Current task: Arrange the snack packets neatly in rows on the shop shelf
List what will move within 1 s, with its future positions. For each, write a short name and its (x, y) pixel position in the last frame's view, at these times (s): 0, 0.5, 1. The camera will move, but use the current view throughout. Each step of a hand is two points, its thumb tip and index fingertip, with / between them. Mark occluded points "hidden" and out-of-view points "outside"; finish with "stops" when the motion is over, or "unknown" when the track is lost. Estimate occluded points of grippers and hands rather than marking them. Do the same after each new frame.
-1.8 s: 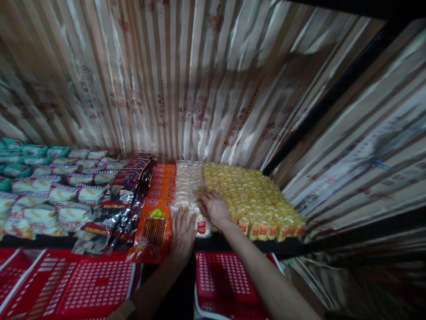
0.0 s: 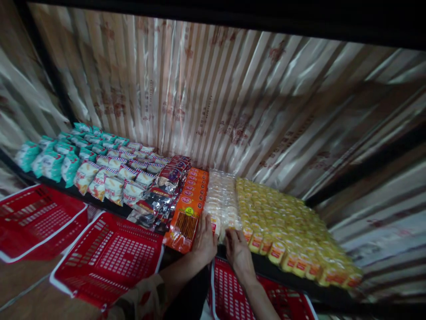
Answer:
left hand: (212, 234)/(208, 215) (215, 229)/(208, 212) (212, 213)/(210, 203)

